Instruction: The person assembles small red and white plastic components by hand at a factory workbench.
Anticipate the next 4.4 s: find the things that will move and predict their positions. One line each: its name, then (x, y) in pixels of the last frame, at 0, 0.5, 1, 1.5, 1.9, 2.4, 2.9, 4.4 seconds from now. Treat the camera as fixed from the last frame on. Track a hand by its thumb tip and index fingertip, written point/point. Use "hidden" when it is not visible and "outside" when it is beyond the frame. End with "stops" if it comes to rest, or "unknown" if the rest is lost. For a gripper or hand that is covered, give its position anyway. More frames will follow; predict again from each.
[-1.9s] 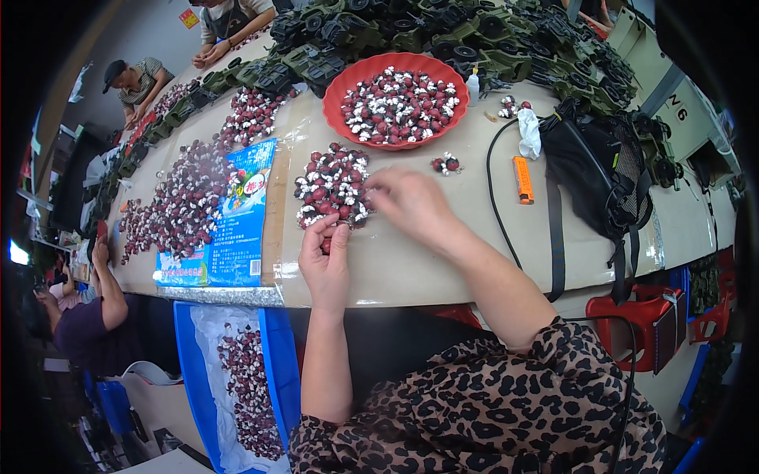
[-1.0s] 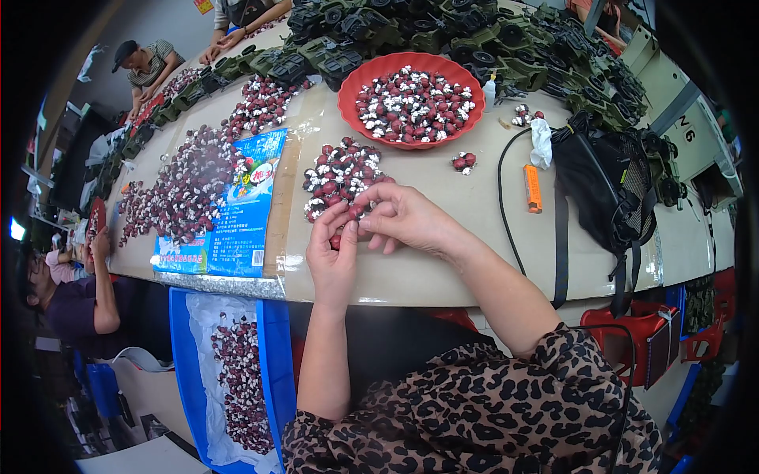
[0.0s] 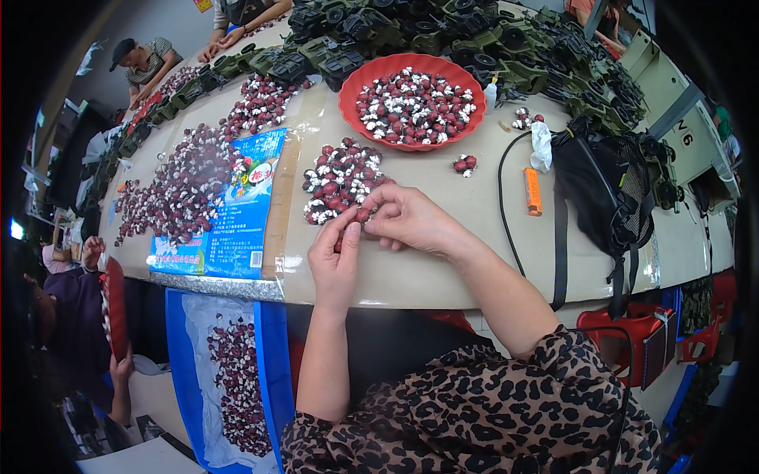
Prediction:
handful of red and white figurines: (337, 245) (331, 244) (337, 246) (335, 244) (332, 243) (353, 249) (342, 240) (346, 241)
small red and white figurine: hidden hidden hidden hidden (383, 201) (379, 196) (366, 214) (365, 217)
left hand: (359, 227)/(355, 210) (350, 226)/(347, 207) (357, 229)/(357, 211) (342, 222)/(343, 205) (322, 218)/(334, 213) (355, 227)/(362, 214) (366, 230)/(361, 209) (369, 231)/(365, 214)
right hand: (370, 227)/(367, 219) (368, 225)/(366, 214) (368, 234)/(371, 217) (374, 216)/(373, 206) (388, 212)/(390, 198) (387, 205)/(386, 195) (375, 206)/(369, 205) (371, 215)/(366, 212)

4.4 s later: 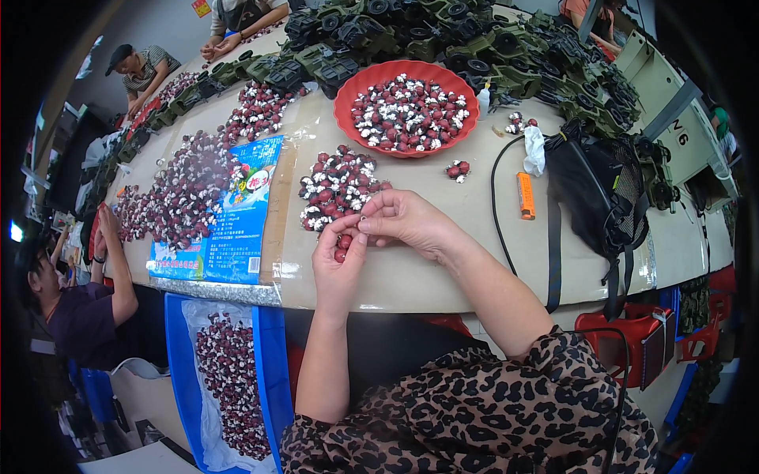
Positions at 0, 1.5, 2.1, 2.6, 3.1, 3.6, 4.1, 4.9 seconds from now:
small red and white figurine: (385, 186) (385, 186) (385, 186) (385, 186) (381, 192) (361, 222) stops
left hand: (365, 237)/(361, 220) (359, 241)/(351, 225) (359, 237)/(353, 223) (322, 229)/(327, 227) (349, 235)/(343, 224) (361, 237)/(355, 218) stops
right hand: (366, 221)/(361, 218) (365, 226)/(357, 221) (365, 220)/(360, 219) (403, 175)/(403, 173) (388, 204)/(384, 187) (370, 229)/(361, 211) (370, 230)/(360, 215) (372, 231)/(367, 219)

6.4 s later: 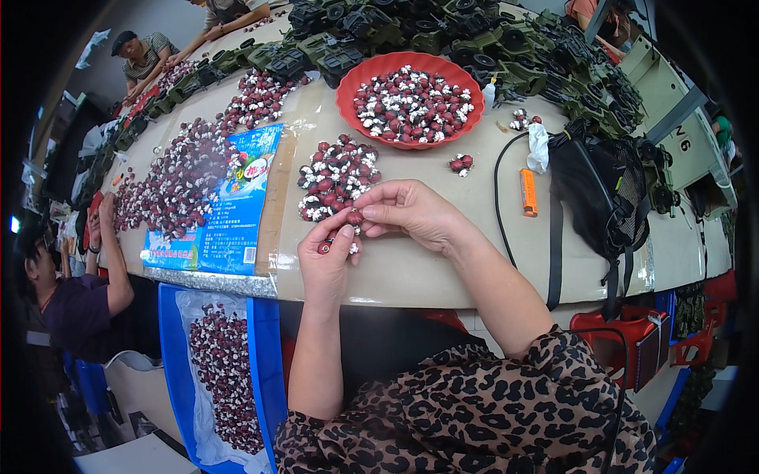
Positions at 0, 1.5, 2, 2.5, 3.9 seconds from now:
left hand: (351, 228)/(352, 210) (353, 230)/(350, 215) (350, 228)/(350, 215) (352, 226)/(354, 219) (387, 309)/(388, 297)
right hand: (368, 213)/(360, 209) (368, 214)/(358, 209) (370, 215)/(358, 210) (369, 215)/(360, 212) (451, 297)/(437, 300)

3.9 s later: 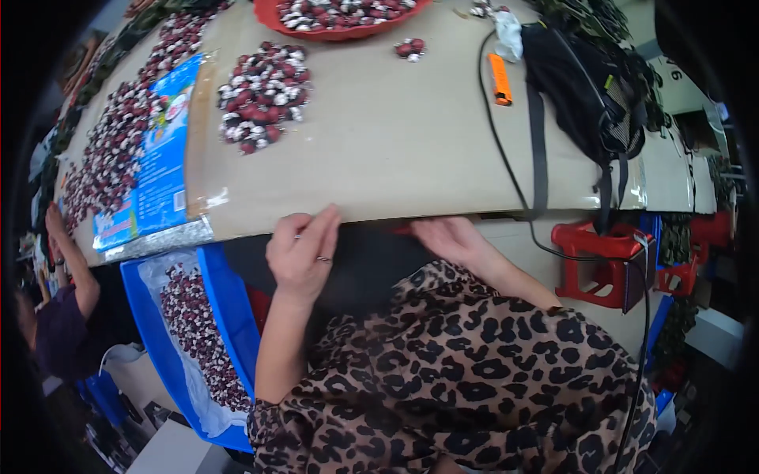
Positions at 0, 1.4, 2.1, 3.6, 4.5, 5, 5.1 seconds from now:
left hand: (339, 223)/(337, 208) (205, 336)/(202, 330) (216, 349)/(215, 341) (227, 367)/(226, 359) (233, 355)/(229, 345) (254, 351)/(229, 336) (257, 350)/(229, 335)
right hand: (418, 204)/(403, 209) (435, 213)/(434, 215) (432, 224)/(430, 225) (459, 222)/(459, 226) (454, 212)/(454, 216) (461, 207)/(460, 211) (461, 207)/(459, 211)

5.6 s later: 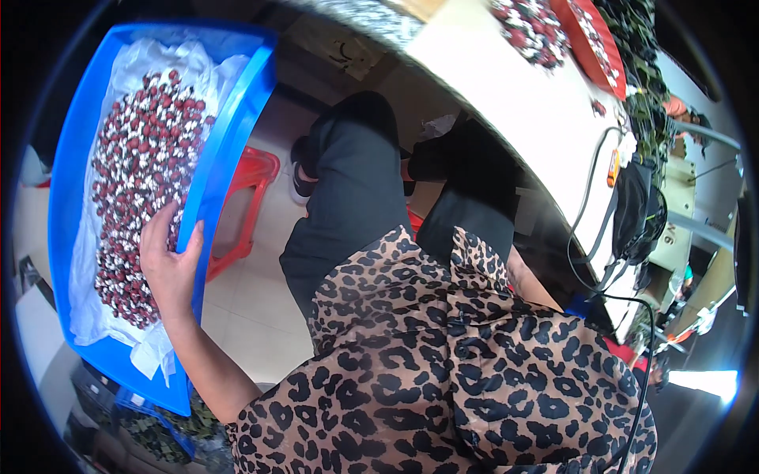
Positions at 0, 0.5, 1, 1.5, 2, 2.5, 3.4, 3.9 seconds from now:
left hand: (194, 229)/(174, 205) (172, 227)/(161, 209) (157, 226)/(145, 210) (159, 234)/(148, 218) (201, 249)/(188, 226) (209, 264)/(193, 247) (215, 340)/(200, 322) (242, 332)/(228, 320)
right hand: (493, 237)/(485, 235) (473, 243)/(465, 240) (463, 242)/(455, 240) (471, 236)/(464, 234) (442, 179)/(437, 169) (303, 142)/(300, 136) (309, 64)/(308, 61) unknown

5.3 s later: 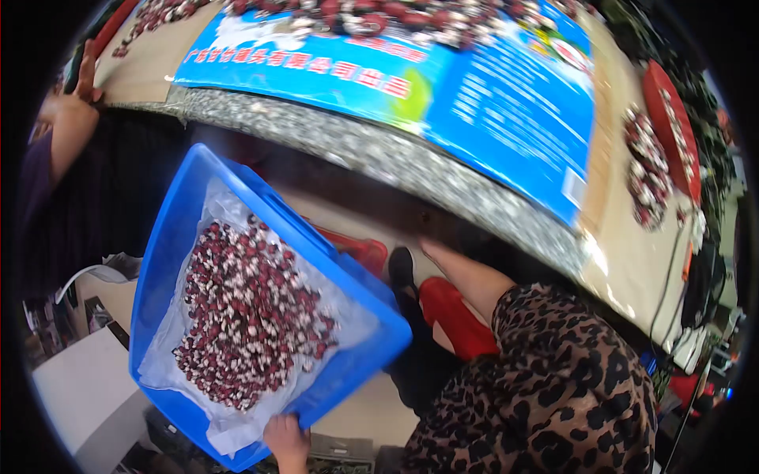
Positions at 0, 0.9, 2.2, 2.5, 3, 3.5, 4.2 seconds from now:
left hand: (306, 429)/(295, 420) (343, 383)/(328, 383) (482, 381)/(476, 373) (468, 362)/(459, 356) (579, 389)/(579, 377) (628, 394)/(635, 364) (636, 382)/(646, 351)
right hand: (420, 220)/(421, 220) (474, 351)/(470, 351) (657, 365)/(643, 359) (658, 374)/(644, 361) (649, 359)/(649, 345) (639, 386)/(644, 373) (644, 381)/(648, 361)

